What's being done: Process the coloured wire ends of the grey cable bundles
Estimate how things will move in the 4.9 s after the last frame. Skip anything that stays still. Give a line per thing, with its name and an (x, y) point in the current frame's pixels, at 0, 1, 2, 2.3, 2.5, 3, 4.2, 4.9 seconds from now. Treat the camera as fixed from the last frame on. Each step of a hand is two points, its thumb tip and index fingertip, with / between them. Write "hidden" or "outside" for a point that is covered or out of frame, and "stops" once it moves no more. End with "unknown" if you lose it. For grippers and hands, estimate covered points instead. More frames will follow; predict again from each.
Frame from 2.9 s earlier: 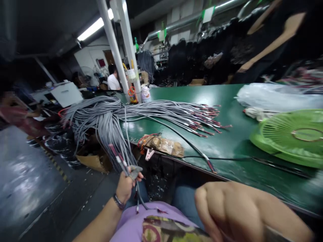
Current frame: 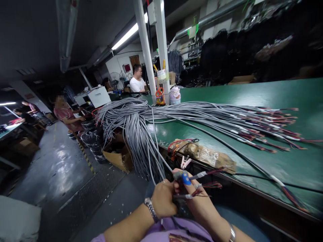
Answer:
grey cables with coloured wire ends: (178, 188) (164, 177) (174, 189) (167, 176) (166, 175) (170, 177) (168, 177) (164, 176)
left hand: (176, 202)/(178, 194) (178, 178)/(181, 177) (188, 202)/(181, 203) (182, 179)/(179, 187) (180, 176)/(179, 184) (184, 179)/(182, 189) (181, 178)/(178, 186) (177, 175)/(175, 182)
right hand: (181, 176)/(172, 172) (174, 185)/(171, 192) (177, 187)/(183, 193) (182, 179)/(183, 184) (183, 177)/(185, 183) (180, 174)/(180, 179) (179, 172)/(179, 178) (183, 171)/(183, 179)

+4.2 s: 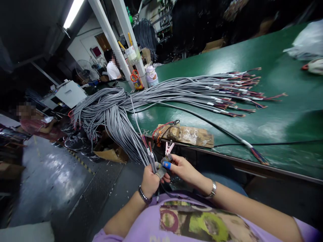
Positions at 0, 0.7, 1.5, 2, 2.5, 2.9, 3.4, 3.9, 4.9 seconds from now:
grey cables with coloured wire ends: (154, 168) (151, 168) (149, 167) (150, 167) (150, 164) (154, 162) (155, 161) (153, 165) (152, 167)
left hand: (167, 165)/(166, 173) (163, 164)/(163, 170) (159, 163)/(158, 167) (161, 163)/(161, 170) (163, 163)/(160, 168) (166, 160)/(164, 164) (169, 161)/(165, 165) (168, 164)/(164, 171) (163, 162)/(163, 168)
right hand: (163, 162)/(165, 165) (167, 159)/(169, 165) (162, 171)/(165, 173) (163, 165)/(168, 168) (174, 148)/(171, 154) (172, 142)/(166, 147) stops

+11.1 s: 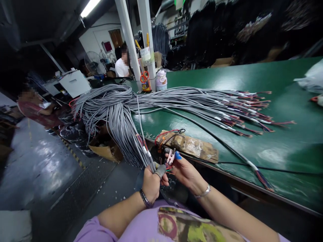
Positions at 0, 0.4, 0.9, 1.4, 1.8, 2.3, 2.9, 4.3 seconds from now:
grey cables with coloured wire ends: (153, 169) (151, 172) (153, 177) (150, 172) (154, 176) (149, 173) (151, 174) (156, 168)
left hand: (165, 163)/(163, 173) (162, 166)/(160, 175) (167, 175)/(165, 185) (163, 168)/(161, 177) (168, 177)/(166, 184) (162, 169)/(162, 176) (164, 171)/(164, 179) (171, 167)/(168, 173)
right hand: (176, 152)/(169, 154) (179, 154)/(171, 158) (166, 171)/(169, 175) (170, 169)/(166, 171) (163, 171)/(164, 175) (160, 167)/(158, 169) (160, 167)/(158, 171) (177, 149)/(169, 154)

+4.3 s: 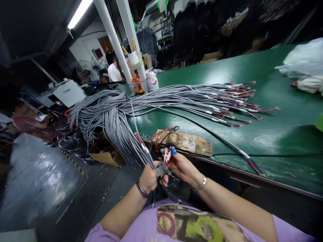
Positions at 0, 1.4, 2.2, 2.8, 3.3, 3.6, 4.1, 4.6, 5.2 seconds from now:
grey cables with coloured wire ends: (153, 168) (152, 171) (153, 171) (149, 173) (151, 170) (152, 172) (149, 174) (152, 176) (151, 171)
left hand: (168, 166)/(166, 172) (164, 167)/(166, 173) (164, 164)/(165, 171) (161, 167)/(162, 174) (161, 162)/(163, 169) (162, 164)/(164, 172) (159, 168)/(161, 175) (166, 173)/(166, 184) (162, 165)/(163, 174)
right hand: (171, 147)/(165, 153) (173, 149)/(167, 155) (172, 149)/(165, 152) (173, 148)/(166, 154) (171, 151)/(165, 155) (171, 151)/(165, 154) (173, 156)/(169, 163) (164, 169)/(165, 174) (170, 153)/(166, 162)

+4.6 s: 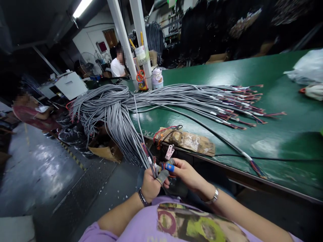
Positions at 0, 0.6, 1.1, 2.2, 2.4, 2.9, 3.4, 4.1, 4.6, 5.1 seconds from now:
left hand: (169, 169)/(167, 181) (164, 161)/(164, 170) (167, 162)/(167, 171) (162, 162)/(162, 170) (164, 163)/(163, 171) (165, 167)/(163, 174) (163, 168)/(163, 175) (163, 164)/(163, 170) (169, 161)/(167, 169) (163, 163)/(164, 171)
right hand: (166, 166)/(166, 171) (173, 151)/(168, 159) (175, 145)/(166, 151) (172, 172)/(169, 167) (167, 169)/(170, 169) (166, 167)/(168, 169) (164, 165)/(166, 168) (173, 148)/(167, 156) (173, 146)/(168, 151) (172, 147)/(168, 152)

